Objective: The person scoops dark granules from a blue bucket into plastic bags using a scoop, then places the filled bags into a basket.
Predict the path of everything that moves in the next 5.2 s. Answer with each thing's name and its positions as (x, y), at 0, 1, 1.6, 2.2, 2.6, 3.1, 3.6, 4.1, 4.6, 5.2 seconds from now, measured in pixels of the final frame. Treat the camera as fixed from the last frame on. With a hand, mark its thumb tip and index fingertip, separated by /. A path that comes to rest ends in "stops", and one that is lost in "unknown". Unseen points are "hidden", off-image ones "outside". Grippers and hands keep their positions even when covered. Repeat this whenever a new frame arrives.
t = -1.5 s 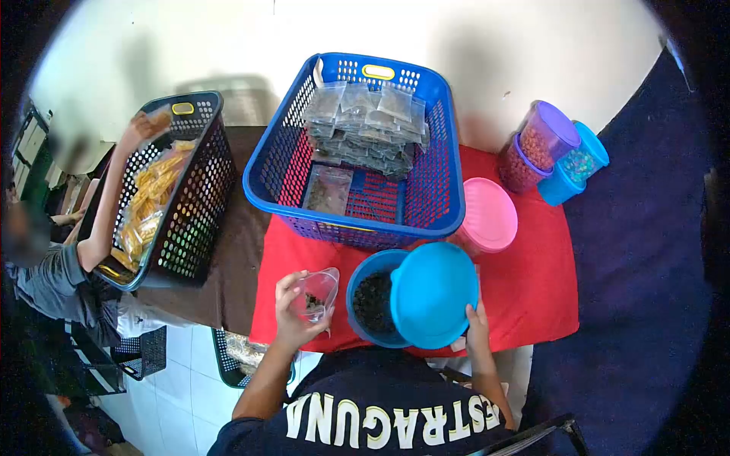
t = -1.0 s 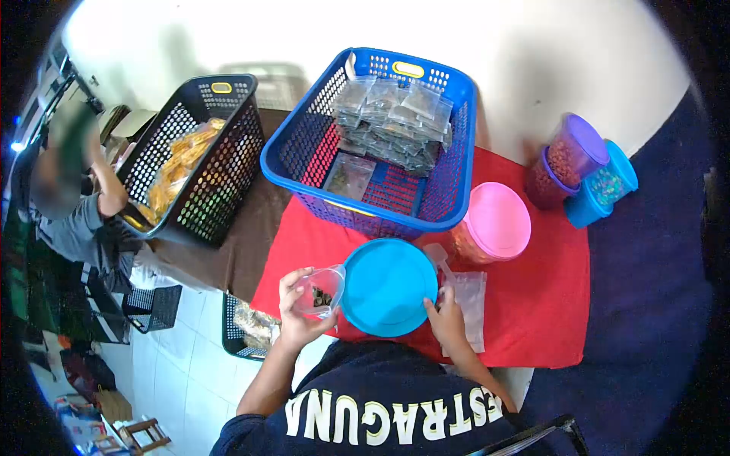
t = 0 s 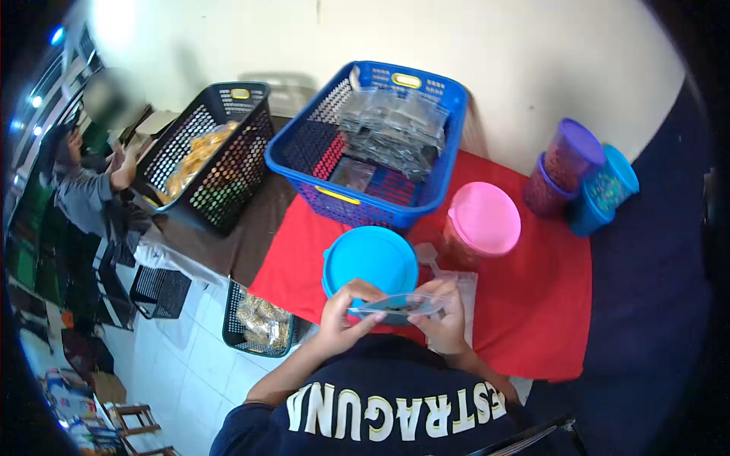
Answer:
clear zip bag with dark granules: (395, 307) (402, 320) (406, 315) (406, 322) (402, 304) (489, 289) (510, 218) (352, 145) (344, 182) (342, 182)
left hand: (381, 319)/(377, 296) (372, 306)/(370, 307) (389, 317)/(386, 313) (400, 324)/(395, 318) (381, 297)/(381, 295) (334, 272)/(336, 262) (291, 251)/(292, 245) (298, 249)/(300, 249) stops
right hand: (408, 319)/(433, 300) (442, 308)/(442, 312) (425, 318)/(429, 313) (412, 322)/(412, 317) (425, 313)/(428, 296) (502, 299)/(493, 292) (525, 246)/(523, 236) (358, 153)/(363, 155) (350, 186)/(358, 189) (359, 193)/(362, 194)

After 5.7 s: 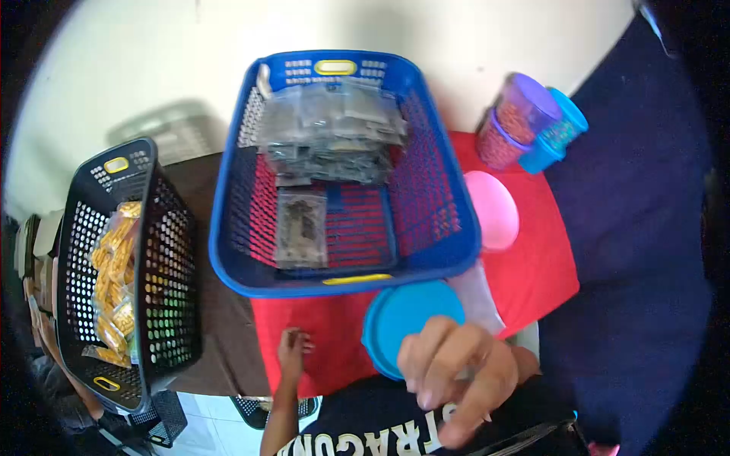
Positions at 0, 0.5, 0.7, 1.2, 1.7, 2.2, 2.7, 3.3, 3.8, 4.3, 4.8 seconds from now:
teal round bucket lid: (413, 321) (413, 321) (413, 321) (413, 321) (413, 321) (413, 321) (413, 321) (413, 321) (413, 321) (425, 333) (543, 303)
clear zip bag: (477, 296) (477, 296) (477, 296) (480, 307) (504, 329) (495, 364) (502, 367) (494, 391) (413, 423) (405, 416) (381, 416)
left hand: (299, 334)/(300, 330) (354, 361)/(353, 358) (374, 364)/(374, 361) (428, 377)/(429, 369) (495, 356)/(487, 338) (468, 381)/(476, 365) (522, 395)/(556, 359) (518, 404)/(562, 391) (445, 409)/(440, 403) (442, 409)/(418, 417) (416, 413)/(377, 434)
right hand: (438, 436)/(421, 433) (507, 307)/(509, 297) (476, 336)/(481, 324) (494, 317)/(493, 313) (497, 385)/(493, 374) (525, 357)/(528, 352) (515, 388)/(517, 380) (524, 375)/(527, 367) (463, 362)/(462, 355) (475, 358)/(479, 356) (597, 323)/(588, 319)

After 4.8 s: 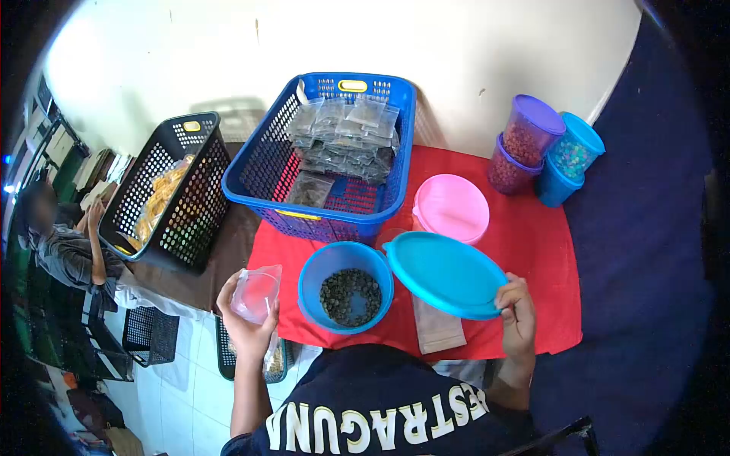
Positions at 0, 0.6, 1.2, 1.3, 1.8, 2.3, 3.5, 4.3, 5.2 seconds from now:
teal round bucket lid: (448, 275) (457, 208) stops
blue bucket of dark granules: (346, 287) (346, 287) (346, 287) (346, 287) (346, 282) (308, 278) (336, 299) (344, 298) (330, 292)
clear zip bag: (255, 295) (249, 303) (272, 326) (277, 325) (279, 310) (236, 276) (276, 292) (288, 295) (279, 276)
translucent plastic scoop: (405, 253) (405, 253) (405, 253) (406, 256) (401, 260) (312, 271) (335, 279) (331, 291) (312, 297)
left hand: (275, 302)/(231, 278) (267, 307)/(231, 285) (261, 298)/(273, 290) (274, 294)/(281, 283) (268, 285)/(276, 272) (230, 266)/(253, 245) (269, 297)/(290, 267) (279, 292)/(294, 270) (264, 270)/(277, 237)
right hand: (505, 309)/(500, 306) (464, 237)/(464, 234) (416, 270)/(429, 251) (417, 263)/(427, 247) (430, 263)/(431, 258) (375, 290)/(391, 287) (351, 289)/(359, 285) (341, 296)/(343, 292) (321, 319)/(317, 311)

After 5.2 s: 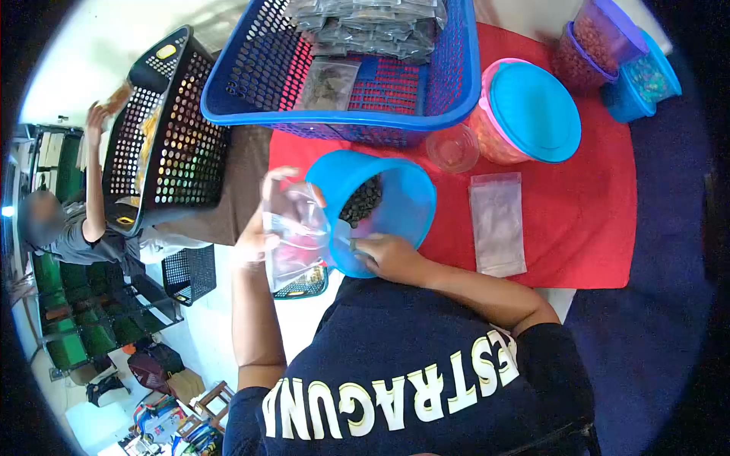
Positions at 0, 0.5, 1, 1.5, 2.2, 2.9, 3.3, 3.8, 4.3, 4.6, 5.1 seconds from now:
blue bucket of dark granules: (372, 212) (366, 208) (340, 202) (340, 202) (355, 205) (353, 208) (346, 206) stops
clear zip bag: (295, 237) (284, 246) (293, 285) (292, 260) (317, 263) (327, 265) (315, 272) (295, 270) (290, 276) (278, 272) (296, 244)
translucent plastic scoop: (350, 237) (357, 223) (318, 212) (319, 234) (358, 195) (372, 219) (355, 206) (387, 192) (419, 197) (415, 205) (416, 199)
left hand: (268, 242)/(284, 168) (241, 253)/(276, 182) (307, 309)/(295, 261) (308, 272)/(280, 236) (324, 277)/(310, 238) (340, 282)/(328, 238) (326, 262)/(314, 221) (274, 237)/(298, 213) (257, 254)/(284, 221) (264, 286)/(252, 232) (321, 269)/(276, 219)
right hand: (363, 256)/(357, 247) (363, 242)/(360, 233) (334, 231)/(313, 214) (344, 254)/(333, 247) (380, 224)/(370, 216) (381, 216)/(371, 209) (403, 218)/(392, 211) (444, 207)/(434, 201) (475, 192)/(466, 189) (471, 194)/(465, 192) (469, 184)/(465, 183)

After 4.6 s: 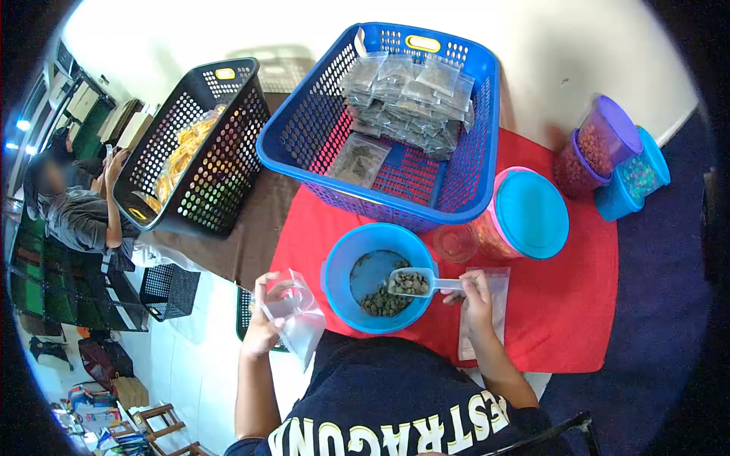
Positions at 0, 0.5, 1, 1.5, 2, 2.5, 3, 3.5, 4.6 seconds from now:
blue bucket of dark granules: (380, 278) (380, 278) (380, 278) (380, 278) (380, 278) (380, 278) (380, 278) (366, 283) (373, 291)
clear zip bag: (295, 313) (318, 294) (337, 289) (341, 292) (361, 317) (366, 351) (307, 327) (315, 320) (321, 321)
translucent plastic scoop: (420, 283) (421, 278) (424, 273) (418, 274) (387, 314) (381, 343) (418, 286) (384, 311) (357, 313)
left hand: (283, 321)/(277, 273) (333, 320)/(309, 268) (355, 317)/(341, 265) (363, 312)/(352, 259) (387, 343)/(380, 279) (367, 380)/(403, 331) (316, 308)/(307, 272) (322, 325)/(319, 274) (319, 340)/(331, 289)
right hand: (467, 280)/(463, 278) (467, 272)/(463, 271) (469, 268)/(466, 268) (472, 265)/(467, 264) (400, 335)/(393, 328) (392, 368)/(387, 369) (445, 303)/(446, 298) (413, 323)/(406, 320) (373, 322)/(377, 315)

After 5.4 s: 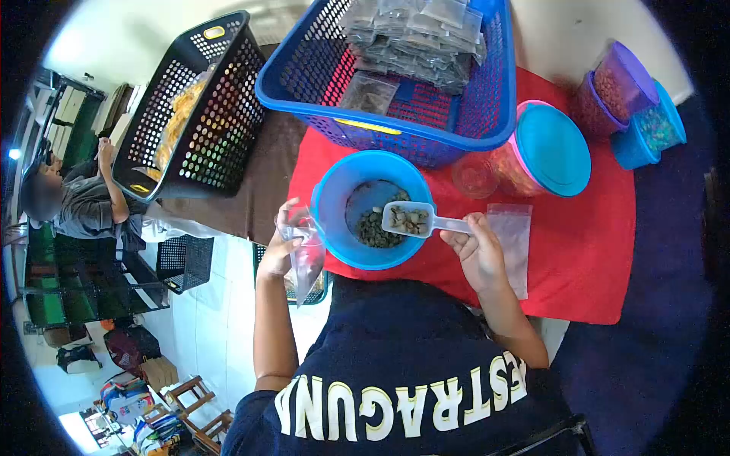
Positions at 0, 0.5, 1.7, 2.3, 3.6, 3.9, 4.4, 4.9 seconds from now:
clear zip bag: (305, 255) (264, 232) (258, 202) (256, 199) (251, 203) (252, 202) stops
translucent plastic scoop: (417, 220) (398, 211) (308, 212) (300, 201) (306, 208) (301, 207) stops
left hand: (302, 243)/(298, 199) (265, 217)/(272, 182) (276, 229)/(271, 175) (273, 227)/(269, 173) (270, 230)/(267, 180) unknown
right hand: (476, 217)/(469, 219) (456, 199)/(434, 204) (356, 209)/(344, 215) (339, 187)/(331, 198) (344, 192)/(336, 204) (339, 193)/(330, 203) stops

